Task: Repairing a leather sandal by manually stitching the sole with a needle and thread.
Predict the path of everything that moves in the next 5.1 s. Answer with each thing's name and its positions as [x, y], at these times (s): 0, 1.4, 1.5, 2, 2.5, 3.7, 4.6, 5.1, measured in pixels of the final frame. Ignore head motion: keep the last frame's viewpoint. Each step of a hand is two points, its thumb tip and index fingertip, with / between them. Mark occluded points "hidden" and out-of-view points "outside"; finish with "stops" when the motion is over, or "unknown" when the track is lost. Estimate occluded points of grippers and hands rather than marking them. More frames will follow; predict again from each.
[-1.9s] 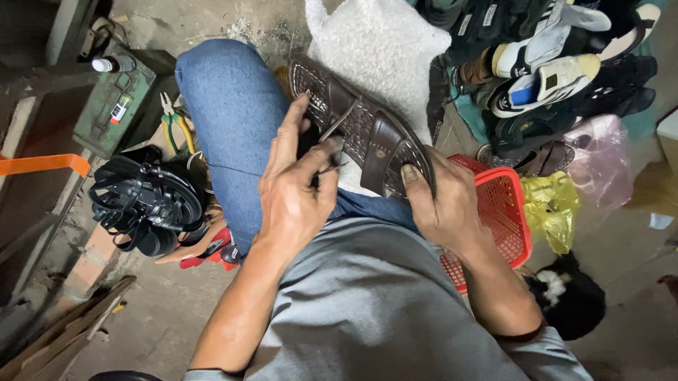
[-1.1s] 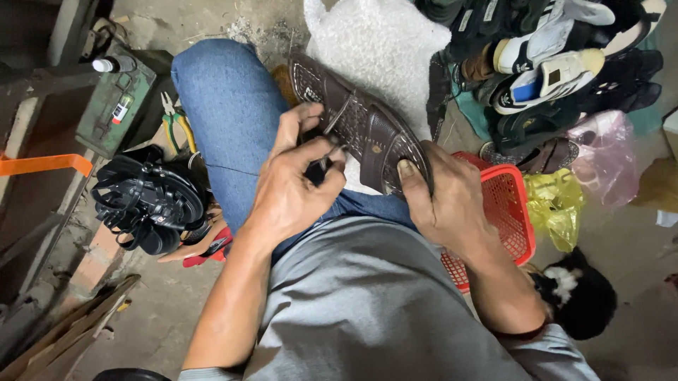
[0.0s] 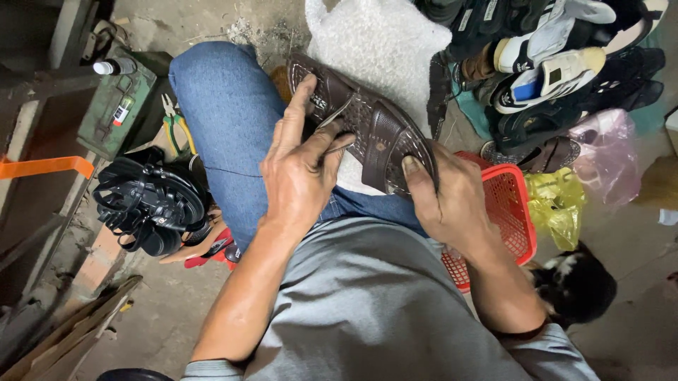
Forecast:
stitching awl: [326, 123] hidden hidden hidden hidden [368, 155] [368, 140] [367, 132]
dark sewing thread: [233, 173] hidden hidden hidden [250, 174] stops
left hand: [351, 135]/[342, 126] [200, 273]/[209, 265] [180, 241]/[170, 261] [315, 181]/[319, 171] [358, 198]/[369, 156] [370, 186]/[383, 149] [351, 184]/[364, 160] [353, 173]/[370, 147]
right hand: [410, 161]/[415, 173] [421, 156]/[423, 166] [419, 153]/[430, 165] [412, 159]/[424, 179] [502, 93]/[501, 118] [415, 163]/[432, 174] [420, 141]/[421, 154] [420, 140]/[418, 149]

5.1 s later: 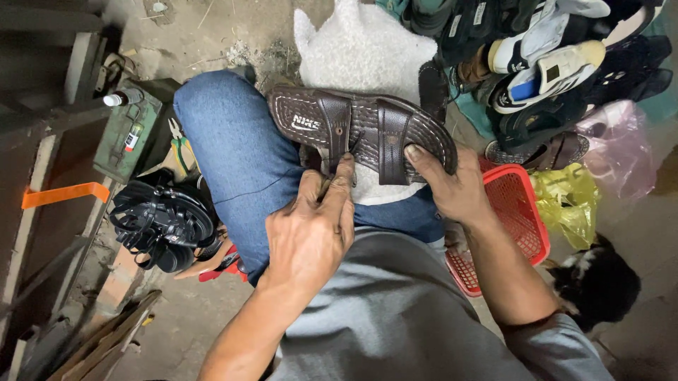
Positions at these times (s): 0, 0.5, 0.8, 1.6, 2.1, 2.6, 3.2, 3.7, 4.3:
brown leather sandal: [362, 134] [362, 135] [354, 151] [351, 148] [350, 145] [338, 157] [301, 183] [295, 193] [292, 189]
stitching awl: [353, 149] [355, 151] [333, 163] [334, 155] [336, 153] [312, 163] [289, 167] stops
dark sewing thread: [249, 192] [249, 192] hidden hidden hidden hidden [359, 150] [331, 159] [383, 148]
left hand: [342, 190]/[357, 163] [345, 189]/[360, 165] [324, 196]/[346, 168] [319, 174]/[345, 151] [327, 171]/[346, 152] [318, 168]/[328, 149] [282, 190]/[293, 181] [277, 188]/[284, 187] [294, 174]/[287, 178]
right hand: [411, 150]/[411, 159] [412, 152]/[411, 152] [383, 185]/[387, 170] [371, 182]/[374, 142] [373, 180]/[376, 142] [358, 189]/[360, 150] [419, 133]/[424, 102] [358, 188]/[343, 166] [339, 185]/[329, 139]

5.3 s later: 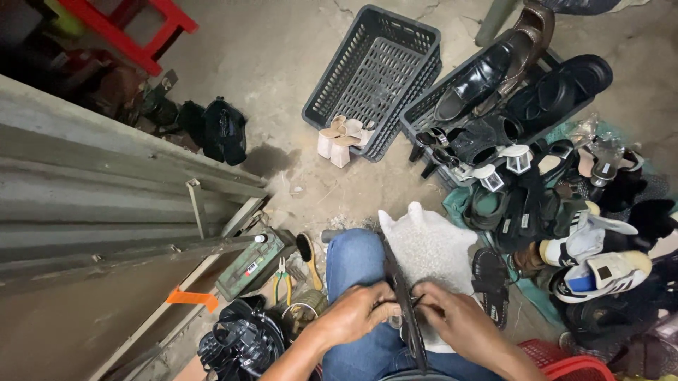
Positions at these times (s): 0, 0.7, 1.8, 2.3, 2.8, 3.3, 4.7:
brown leather sandal: [403, 302] [399, 312] [399, 312] [399, 312] [399, 312] [405, 314] [418, 298]
stitching awl: [390, 303] [368, 307] [359, 313] [366, 315] [363, 316] [371, 330] [390, 315]
dark sewing thread: [417, 301] [462, 301] [388, 297] [378, 308] hidden hidden [398, 314]
left hand: [401, 309]/[394, 306] [386, 309]/[354, 319] [370, 320]/[350, 329] [373, 323]/[356, 330] [384, 309]/[388, 304] [387, 322]/[375, 344] [390, 313]/[398, 299]
right hand: [421, 311]/[415, 300] [422, 316]/[420, 294] [418, 323]/[401, 301] [379, 302]/[389, 306] [385, 302]/[390, 303] [401, 354]/[412, 296] [437, 329]/[460, 345]

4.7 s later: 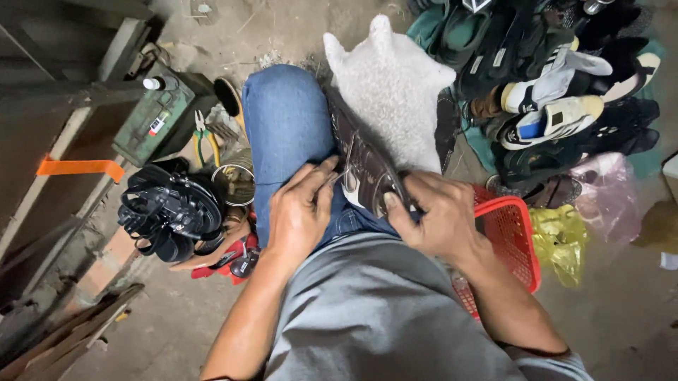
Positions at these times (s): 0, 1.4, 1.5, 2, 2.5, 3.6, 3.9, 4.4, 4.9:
brown leather sandal: [367, 159] [352, 170] [352, 170] [361, 173] [378, 156] [393, 147] [388, 143] [383, 144] [378, 144]
stitching awl: [331, 180] [323, 195] [323, 196] [342, 205] [365, 206] [345, 210] [296, 161] [402, 153] [405, 150]
dark sewing thread: [341, 178] [365, 166] [358, 167] [247, 146] hidden hidden [348, 106] stops
left hand: [331, 178]/[340, 161] [308, 192]/[296, 162] [328, 199]/[324, 182] [347, 217]/[360, 194] [373, 208]/[386, 179] [366, 207]/[376, 189] [298, 181]/[296, 160] [385, 185]/[399, 167] [388, 178]/[405, 161]
right hand: [386, 194]/[411, 209] [438, 163]/[446, 149] [388, 173]/[392, 146] [445, 158]/[449, 186] [406, 203]/[412, 164] [448, 153]/[461, 184] [458, 148]/[469, 175] [460, 150]/[447, 181] [452, 152]/[444, 180]

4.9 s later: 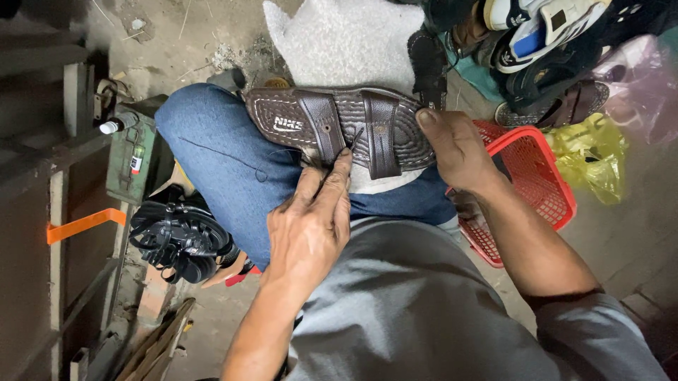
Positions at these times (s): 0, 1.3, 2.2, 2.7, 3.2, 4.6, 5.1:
brown leather sandal: [341, 129] [342, 159] [311, 164] [309, 178] [317, 172] [312, 169] [338, 148]
stitching awl: [353, 145] hidden [288, 184] [291, 192] [295, 187] hidden [264, 205]
left hand: [342, 182]/[356, 157] [307, 205]/[324, 168] [298, 189]/[288, 179] [303, 203]/[300, 196] [307, 204]/[297, 188] [259, 201]/[274, 220] [286, 197]/[281, 208]
right hand: [424, 115]/[427, 146] [369, 196]/[370, 163] [412, 125]/[416, 122] [364, 199]/[364, 207] [341, 167]/[333, 158] [322, 246]/[318, 168] [372, 201]/[373, 171]

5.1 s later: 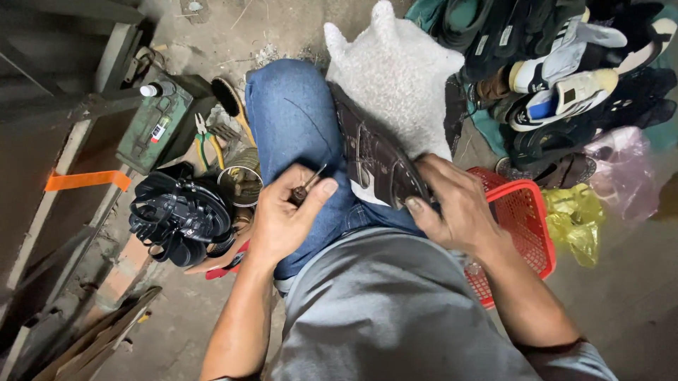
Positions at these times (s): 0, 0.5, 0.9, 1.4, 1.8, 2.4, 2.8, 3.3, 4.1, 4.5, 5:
brown leather sandal: [376, 153] [379, 147] [380, 152] [378, 153] [379, 153] [379, 149] [369, 162] [369, 162] [397, 147] [398, 137] [393, 135]
stitching awl: [307, 186] [340, 155] [372, 179] [367, 190] [366, 168] [273, 201] [216, 220] [331, 194] [365, 194] [387, 194] [385, 162]
dark sewing thread: [309, 119] [309, 119] [309, 119] [309, 119] [309, 120] [304, 162] [301, 189] hidden hidden [280, 185] [280, 185]
left hand: [331, 184]/[321, 193] [355, 153]/[356, 154] [377, 185]/[365, 205] [362, 175]/[347, 202] [364, 165]/[360, 161] [330, 215]/[329, 217] [235, 222]/[232, 234] [337, 195]/[341, 188] [387, 183]/[399, 160] [400, 185]/[411, 162] [374, 200]/[385, 161]
right hand: [410, 203]/[410, 179] [426, 181]/[425, 182] [419, 188]/[422, 181] [418, 187]/[418, 179] [425, 180]/[424, 180] [427, 180]/[421, 175] [542, 123]/[547, 170] [379, 172]/[380, 163] [463, 175]/[442, 174] [490, 141]/[472, 167] [477, 136]/[468, 109]

